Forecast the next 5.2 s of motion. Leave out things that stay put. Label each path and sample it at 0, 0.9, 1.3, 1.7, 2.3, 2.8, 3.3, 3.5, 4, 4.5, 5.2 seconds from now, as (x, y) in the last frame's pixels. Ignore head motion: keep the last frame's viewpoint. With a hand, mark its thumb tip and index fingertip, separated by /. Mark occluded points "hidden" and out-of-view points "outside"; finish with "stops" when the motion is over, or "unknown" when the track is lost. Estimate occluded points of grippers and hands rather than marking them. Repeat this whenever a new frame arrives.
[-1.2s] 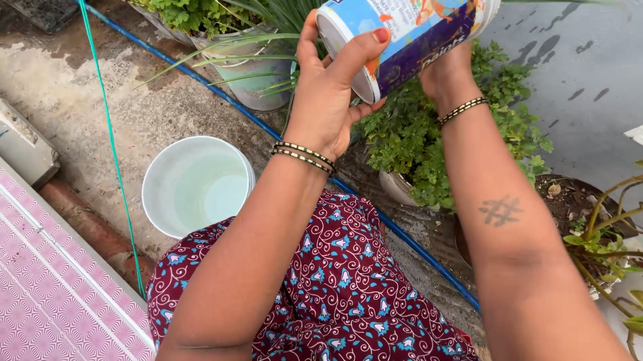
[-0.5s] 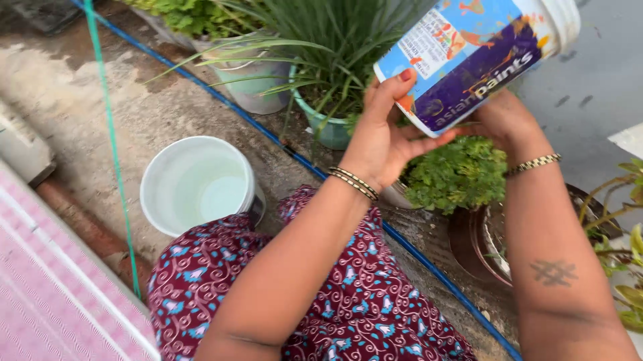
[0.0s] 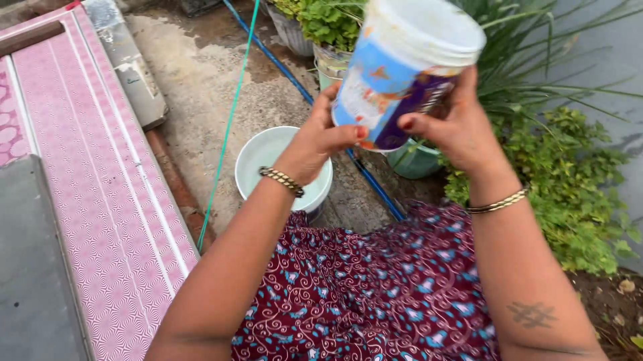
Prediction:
small blue and purple paint tub: (407, 75) (281, 182) (294, 178) (299, 181) (307, 120) (325, 71) (318, 13) (309, 9) (325, 17) (330, 6) (307, 7)
left hand: (363, 131)/(347, 82) (285, 201)/(301, 170) (298, 199)/(305, 177) (287, 198)/(290, 186) (302, 153)/(292, 137) (314, 81)/(295, 30) (274, 35)/(317, 32) (272, 26)/(302, 25) (288, 16)/(317, 18) (292, 10)/(325, 8) (272, 9)/(303, 9)
right hand: (403, 121)/(452, 42) (329, 167)/(328, 134) (341, 161)/(340, 130) (354, 157)/(353, 128) (321, 150)/(317, 84) (329, 84)/(359, 64) (320, 17)/outside (314, 15)/outside outside outside outside

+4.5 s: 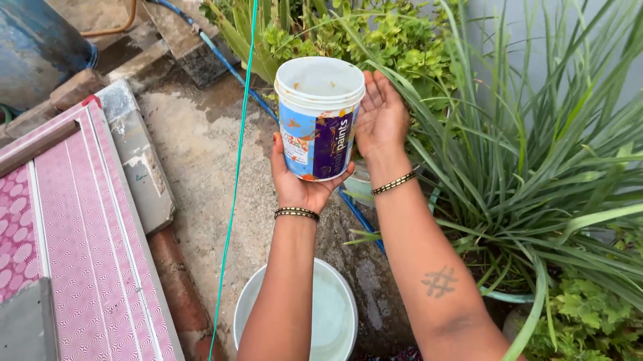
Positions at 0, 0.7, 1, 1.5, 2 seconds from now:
small blue and purple paint tub: (318, 120) (292, 125) (308, 126) (312, 125) (311, 121)
left hand: (272, 135)/(314, 119) (247, 141)/(289, 123) (258, 136)/(298, 123) (263, 133)/(298, 126) (262, 132)/(301, 124)
right hand: (388, 79)/(374, 70) (355, 81)/(346, 65) (370, 84)/(350, 71) (371, 86)/(366, 73) (374, 86)/(366, 74)

